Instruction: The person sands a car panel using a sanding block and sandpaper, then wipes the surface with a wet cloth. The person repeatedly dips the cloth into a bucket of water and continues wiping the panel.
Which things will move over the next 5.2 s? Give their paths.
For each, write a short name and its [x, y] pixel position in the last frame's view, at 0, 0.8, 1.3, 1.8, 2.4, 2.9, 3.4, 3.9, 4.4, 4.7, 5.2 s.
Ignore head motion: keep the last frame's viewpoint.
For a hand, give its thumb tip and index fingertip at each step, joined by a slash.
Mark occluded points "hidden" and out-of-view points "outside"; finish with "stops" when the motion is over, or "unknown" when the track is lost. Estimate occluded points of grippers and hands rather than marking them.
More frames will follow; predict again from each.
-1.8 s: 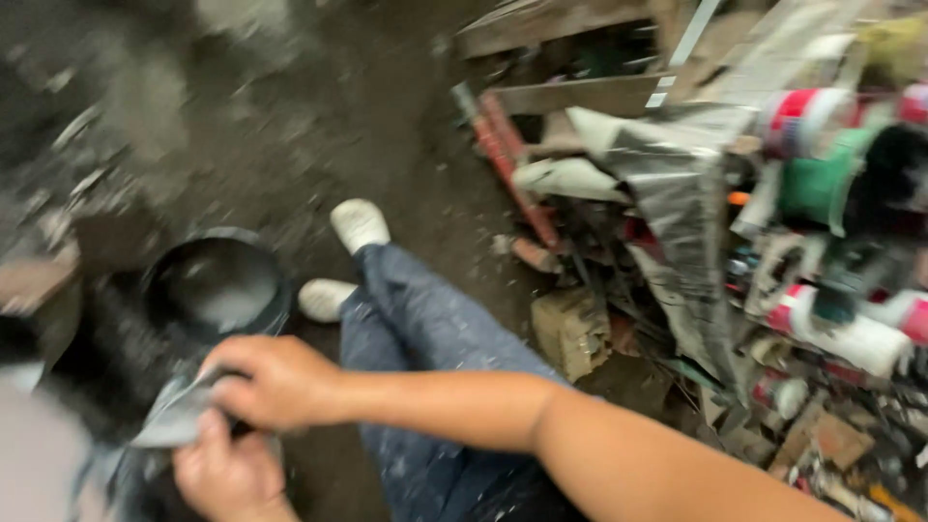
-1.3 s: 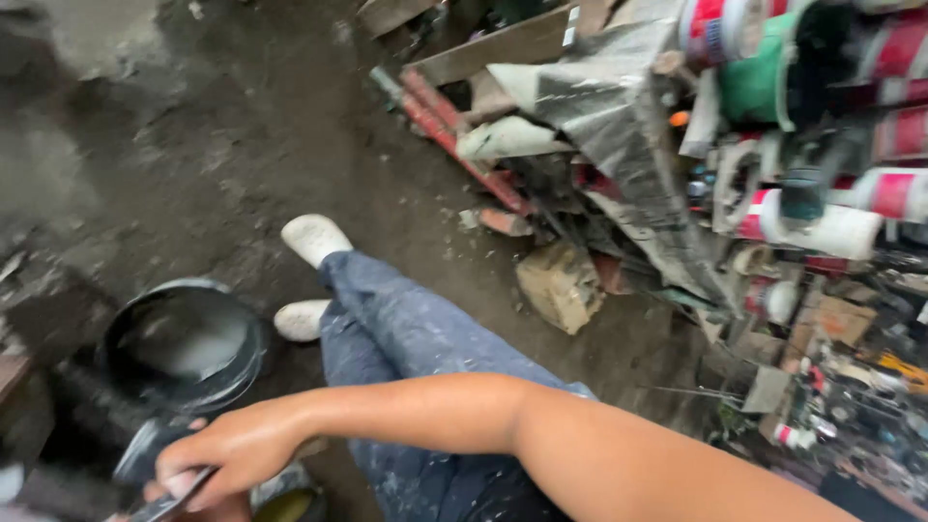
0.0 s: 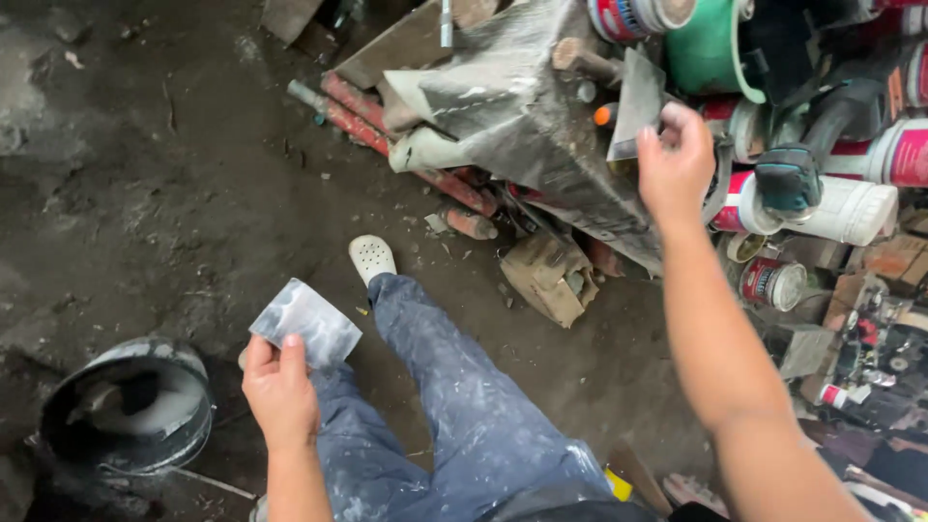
worn grey sandpaper sheet: [306, 328] [338, 306] [253, 359] [80, 521] outside outside outside outside outside outside outside
flat grey scraper blade: [637, 106] [607, 105] [345, 286] [54, 520] outside outside outside outside outside outside outside
left hand: [292, 335]/[282, 312] [326, 317]/[320, 293] [241, 381]/[244, 359] outside/[118, 501] outside outside outside outside outside outside outside
right hand: [640, 133]/[661, 114] [596, 119]/[653, 77] [379, 276]/[379, 218] outside/[91, 512] [12, 469]/[6, 456] outside outside outside outside outside outside

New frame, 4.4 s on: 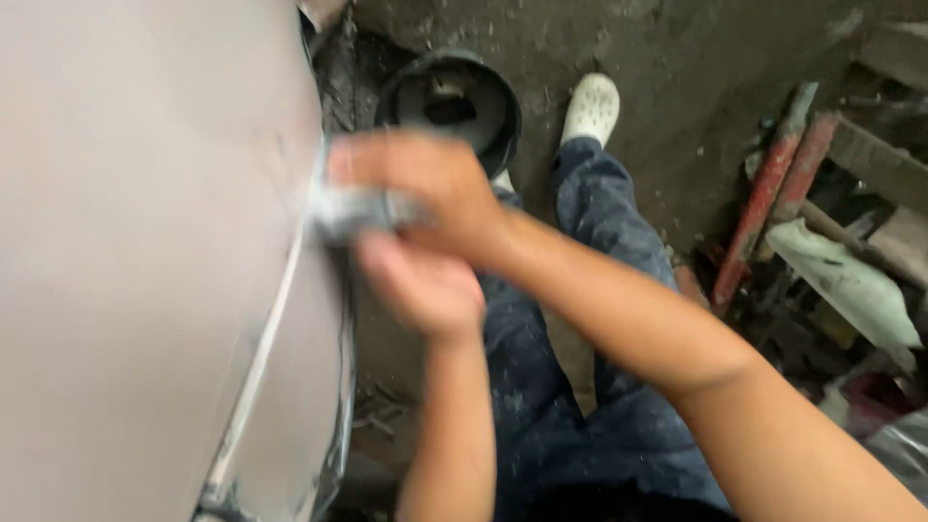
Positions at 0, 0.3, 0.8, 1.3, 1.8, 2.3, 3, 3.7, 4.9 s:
worn grey sandpaper sheet: [342, 203] [344, 166] [353, 264] [362, 313] [365, 258] [350, 170] [337, 236] [355, 277] [329, 270]
flat grey scraper blade: [383, 209] [381, 178] [411, 272] [416, 323] [411, 269] [396, 183] [375, 245] [386, 284] [384, 273]
left hand: [364, 266]/[353, 190] [359, 255]/[357, 187] [375, 309]/[371, 224] [382, 308]/[394, 258] [385, 292]/[382, 214] [358, 226]/[372, 152] [336, 313]/[362, 277] [352, 270]/[366, 195] [380, 232]/[368, 181]
right hand: [359, 208]/[340, 171] [366, 219]/[348, 177] [376, 231]/[360, 199] [385, 256]/[368, 229] [388, 244]/[364, 211] [383, 173]/[372, 154] [371, 233]/[354, 217] [356, 229]/[344, 203] [360, 239]/[330, 239]

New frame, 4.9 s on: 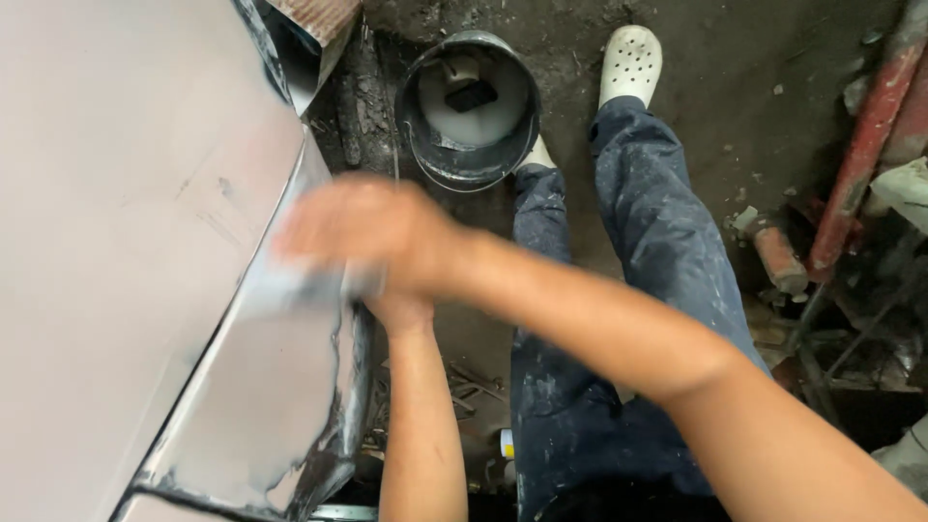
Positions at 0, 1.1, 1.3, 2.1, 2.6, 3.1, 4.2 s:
worn grey sandpaper sheet: [293, 284] [296, 230] [296, 185] [433, 161] [571, 257] [585, 250] [826, 374]
flat grey scraper blade: [348, 283] [334, 243] [324, 187] [450, 165] [578, 273] [651, 305] hidden
left hand: [361, 246]/[357, 200] [394, 247]/[407, 230] [403, 249]/[423, 245] [465, 254]/[422, 212] [571, 313]/[555, 241] [585, 303]/[575, 281] [771, 380]/[782, 353]
right hand: [326, 253]/[285, 255] [327, 237]/[282, 222] [324, 225]/[282, 197] [458, 181]/[454, 156] [597, 282]/[568, 266] [695, 328]/[675, 300] outside

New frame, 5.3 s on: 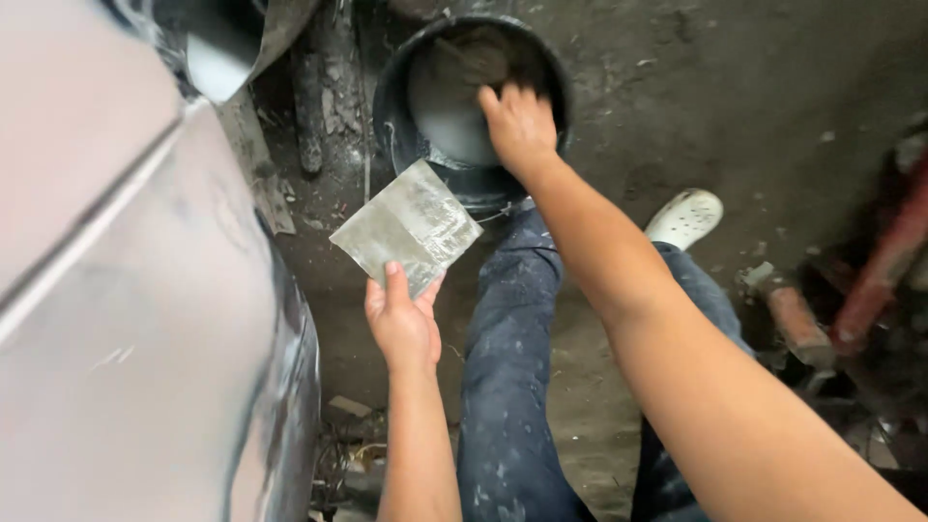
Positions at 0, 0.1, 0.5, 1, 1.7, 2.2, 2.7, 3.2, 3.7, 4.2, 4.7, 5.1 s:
worn grey sandpaper sheet: [407, 232] [408, 230] [465, 235] [487, 214] [475, 225] [483, 209] [505, 200] [514, 217] [503, 237] [565, 179] [605, 177] [415, 223]
black rubber sanding block: [499, 132] [495, 132] [478, 236] [490, 220] [474, 228] [495, 254] [537, 213] [520, 218] [496, 246] [565, 184] [603, 184] [416, 213]
wet white cloth: [467, 61] [467, 61] [467, 61] [467, 61] [467, 61] [467, 61] [467, 61] [467, 61] [467, 61] [467, 61] [424, 99] [435, 397]
left hand: [391, 264]/[391, 244] [392, 264]/[393, 245] [422, 245]/[444, 222] [480, 242]/[483, 212] [475, 234]/[469, 205] [477, 244]/[471, 209] [552, 250]/[521, 199] [511, 242]/[501, 199] [488, 242]/[482, 218] [486, 145]/[481, 149] [445, 96]/[417, 90] [457, 383]/[426, 350]
right hand: [498, 113]/[490, 99] [494, 139]/[499, 112] [485, 243]/[459, 195] [498, 234]/[490, 157] [493, 269]/[482, 186] [524, 251]/[495, 213] [525, 248]/[516, 179] [521, 266]/[518, 203] [538, 232]/[534, 157] [553, 216]/[575, 130] [594, 160]/[603, 140] [427, 244]/[430, 200]

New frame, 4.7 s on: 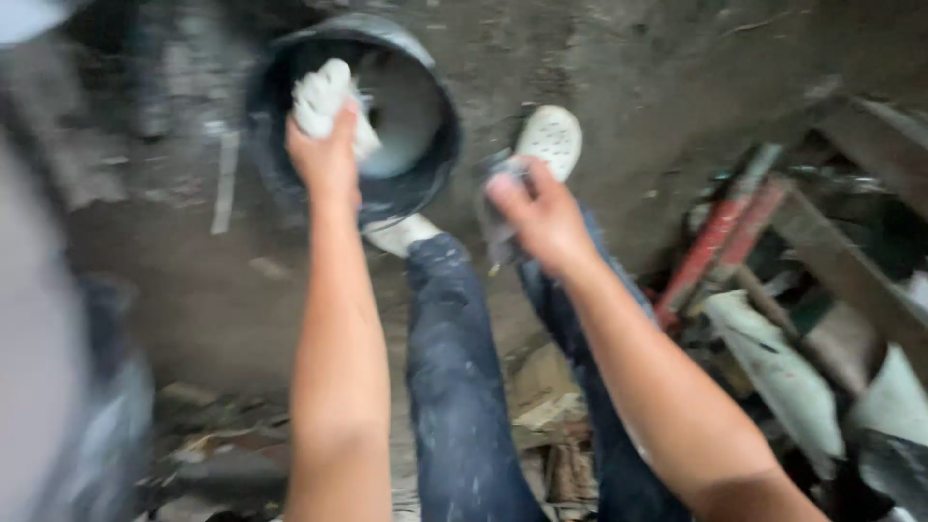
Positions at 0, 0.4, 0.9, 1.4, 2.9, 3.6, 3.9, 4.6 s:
worn grey sandpaper sheet: [502, 207] [318, 252] outside [110, 498] outside [16, 501] outside outside
black rubber sanding block: [502, 207] [318, 252] outside [113, 503] outside [16, 501] outside outside
wet white cloth: [332, 107] outside hidden hidden hidden outside outside outside
left hand: [354, 108]/[325, 96] [357, 411]/[328, 381] outside outside outside outside outside outside
right hand: [492, 193]/[501, 172] [331, 274]/[334, 228] outside outside/[127, 486] outside outside/[75, 430] outside/[37, 476] [12, 519]/[21, 388]

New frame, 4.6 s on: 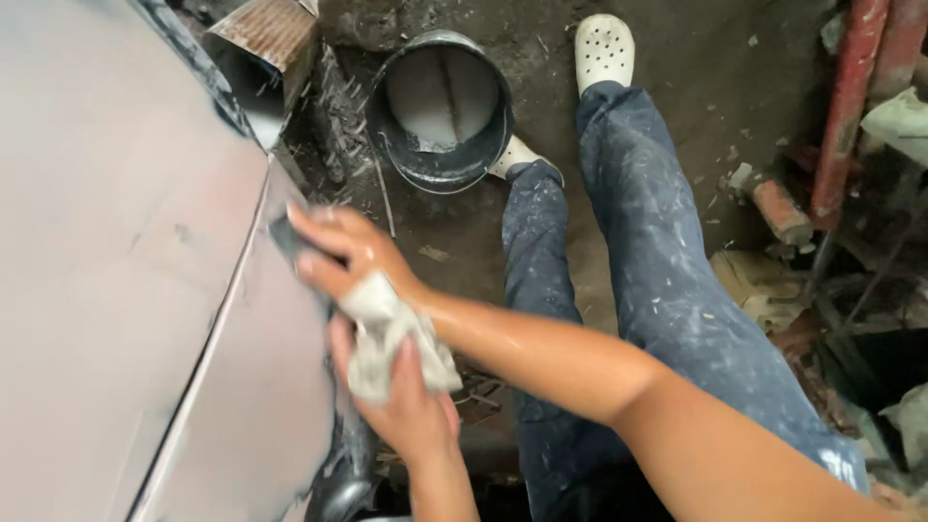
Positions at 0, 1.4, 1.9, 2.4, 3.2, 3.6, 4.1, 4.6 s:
worn grey sandpaper sheet: [291, 239] [229, 394] [221, 476] outside [145, 510] outside [50, 508] outside
black rubber sanding block: [291, 239] [229, 394] [221, 476] outside [145, 510] outside [50, 508] outside
wet white cloth: [392, 341] [444, 352] [447, 389] outside outside [461, 516] [472, 459] [475, 412]
left hand: [402, 342]/[337, 314] [435, 365]/[363, 350] [399, 410]/[377, 372] outside outside/[426, 512] [479, 454]/[424, 422] [496, 490]/[460, 453] [474, 460]/[413, 426]
right hand: [297, 237]/[287, 182] [272, 453]/[236, 388] outside/[219, 446] outside/[113, 489] outside/[67, 464] outside [146, 520]/[21, 482] unknown

